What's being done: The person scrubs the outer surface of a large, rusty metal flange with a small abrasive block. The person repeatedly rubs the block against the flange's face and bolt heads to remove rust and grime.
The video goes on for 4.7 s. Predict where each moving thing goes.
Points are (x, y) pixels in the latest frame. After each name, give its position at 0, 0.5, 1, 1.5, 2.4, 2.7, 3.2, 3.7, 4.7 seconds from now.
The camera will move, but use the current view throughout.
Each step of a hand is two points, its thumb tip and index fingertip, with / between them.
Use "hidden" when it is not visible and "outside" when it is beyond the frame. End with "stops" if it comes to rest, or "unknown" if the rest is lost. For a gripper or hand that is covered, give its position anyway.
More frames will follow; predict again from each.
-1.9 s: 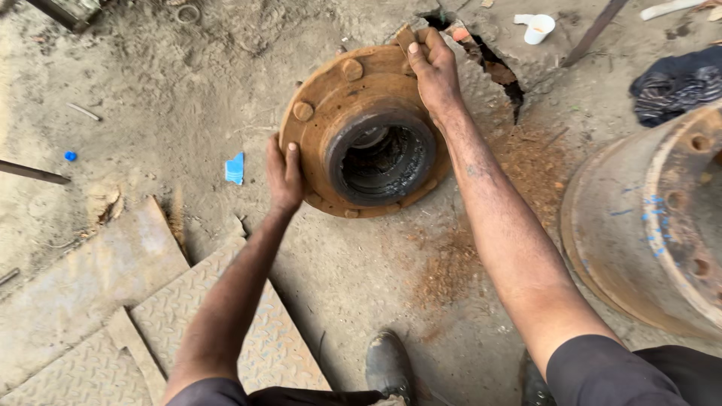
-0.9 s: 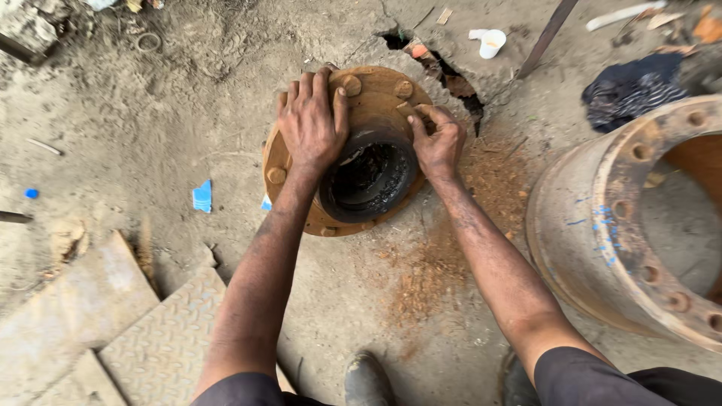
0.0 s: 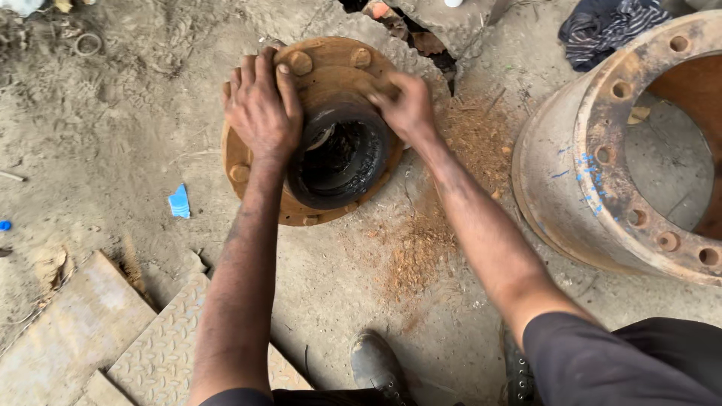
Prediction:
small abrasive block: (373, 89) (388, 93) (395, 104) (391, 95) (380, 70) (403, 112) (406, 119) (358, 56) (397, 95)
right hand: (374, 91)/(380, 95) (383, 95)/(387, 108) (393, 101)/(394, 108) (388, 94)/(391, 110) (379, 80)/(385, 85) (392, 107)/(400, 120) (395, 118)/(400, 123) (357, 60)/(366, 62) (389, 97)/(394, 96)

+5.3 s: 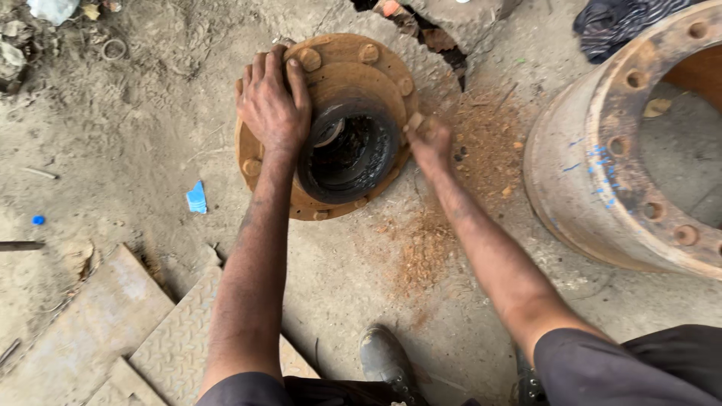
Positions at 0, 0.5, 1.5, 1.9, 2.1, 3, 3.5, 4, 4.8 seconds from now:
rusty metal flange hub: (328, 127) (330, 127) (329, 125) (333, 124) (333, 128) (329, 122) (331, 119) (337, 116) (342, 117)
small abrasive block: (417, 122) (415, 112) (411, 108) (406, 152) (421, 115) (407, 107) (404, 95) (396, 103) (403, 121)
right hand: (409, 129)/(414, 128) (408, 114)/(410, 115) (406, 114)/(406, 121) (399, 161)/(397, 165) (413, 115)/(409, 117) (410, 109)/(409, 104) (409, 97)/(409, 92) (402, 107)/(400, 100) (401, 124)/(401, 125)

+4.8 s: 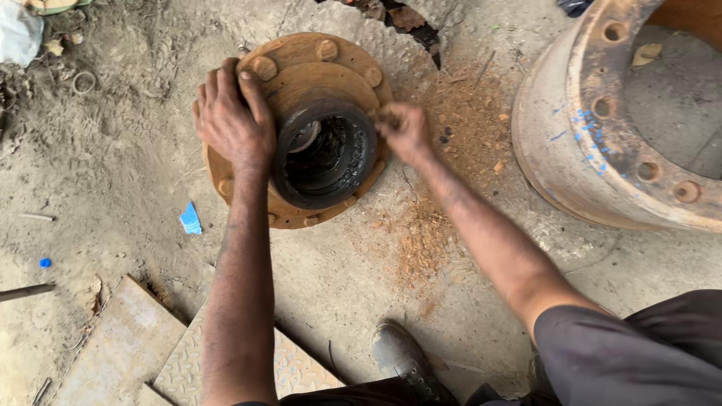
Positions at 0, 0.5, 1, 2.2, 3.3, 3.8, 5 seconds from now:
rusty metal flange hub: (299, 131) (302, 126) (303, 127) (293, 141) (259, 181) (259, 181) (300, 131)
small abrasive block: (377, 116) (346, 89) (335, 83) (321, 208) (316, 95) (214, 94) (310, 31)
left hand: (238, 69)/(228, 59) (237, 70)/(228, 58) (238, 72)/(229, 60) (261, 54)/(257, 59) (159, 27)/outside (152, 24)/outside (215, 77)/(214, 94)
right hand: (375, 120)/(376, 121) (352, 91)/(355, 88) (342, 83)/(344, 82) (325, 198)/(323, 197) (311, 95)/(309, 83) (223, 101)/(208, 89) (310, 27)/(306, 22)

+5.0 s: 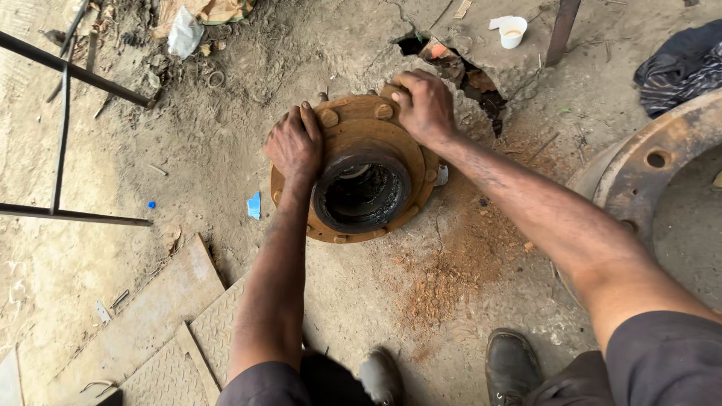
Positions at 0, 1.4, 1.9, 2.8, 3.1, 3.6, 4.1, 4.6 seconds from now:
rusty metal flange hub: (355, 169) (321, 184) (336, 182) (364, 179) (369, 177) (362, 175) stops
small abrasive block: (391, 94) (432, 92) (434, 92) (365, 104) (407, 104) (413, 106) (398, 102) (411, 103)
left hand: (305, 108)/(300, 118) (333, 85)/(327, 117) (336, 77)/(333, 91) (325, 102)/(327, 90) (333, 109)/(333, 84) (325, 87)/(329, 108) (332, 96)/(332, 77) (329, 94)/(329, 83)
right hand: (392, 91)/(390, 87) (430, 100)/(440, 104) (424, 92)/(438, 100) (365, 101)/(365, 96) (411, 104)/(406, 95) (409, 106)/(415, 104) (400, 101)/(405, 103) (413, 101)/(417, 110)

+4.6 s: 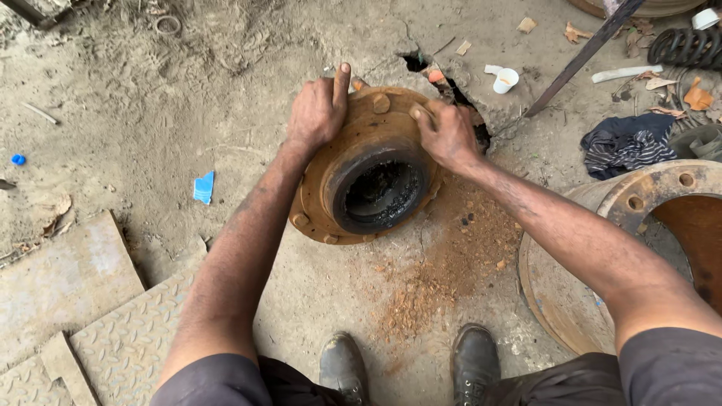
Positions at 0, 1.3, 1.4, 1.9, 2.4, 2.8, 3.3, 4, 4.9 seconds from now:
small abrasive block: (419, 111) (398, 99) (402, 101) (401, 99) (371, 98) (374, 105) (378, 89) (376, 92) (380, 110)
left hand: (347, 81)/(341, 71) (371, 98)/(352, 98) (370, 100)/(353, 99) (357, 87)/(354, 97) (350, 79)/(344, 86) (347, 79)/(348, 97) (347, 78)/(347, 96) stops
right hand: (421, 109)/(422, 118) (401, 100)/(406, 117) (403, 101)/(411, 120) (404, 103)/(416, 125) (377, 105)/(382, 113) (377, 112)/(385, 111) (377, 91)/(392, 99) (375, 93)/(387, 105) (380, 106)/(392, 111)

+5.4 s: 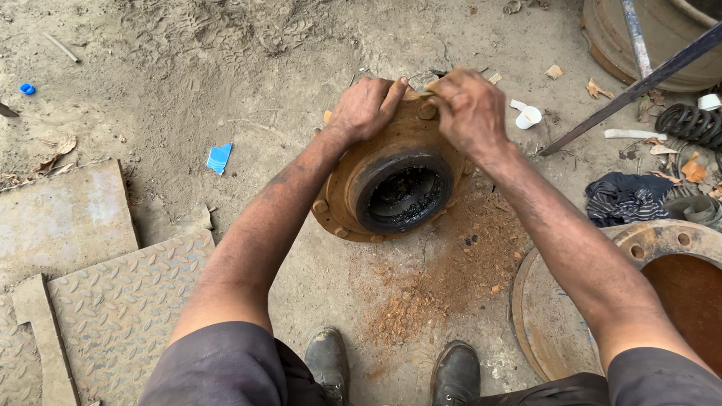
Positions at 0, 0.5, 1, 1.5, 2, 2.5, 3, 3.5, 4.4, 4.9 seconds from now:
rusty metal flange hub: (389, 168) (396, 168) (394, 170) (395, 170) (408, 165) (423, 162) (417, 159) (418, 162) (412, 163) (409, 163)
small abrasive block: (432, 87) (445, 96) (438, 100) (446, 92) (459, 85) (447, 110) (464, 113) (459, 122) (470, 130) (467, 124)
left hand: (405, 82)/(392, 93) (399, 83)/(385, 103) (397, 84)/(382, 108) (400, 83)/(383, 107) (417, 95)/(404, 91) (421, 93)/(399, 108) (415, 93)/(398, 110) (416, 92)/(399, 109) (412, 93)/(395, 110) (413, 99)/(395, 107)
right hand: (433, 94)/(433, 89) (444, 99)/(447, 85) (438, 102)/(442, 98) (444, 91)/(445, 95) (466, 93)/(459, 88) (453, 114)/(447, 109) (464, 109)/(468, 104) (455, 115)/(455, 117) (469, 125)/(469, 129) (463, 116)/(465, 118)

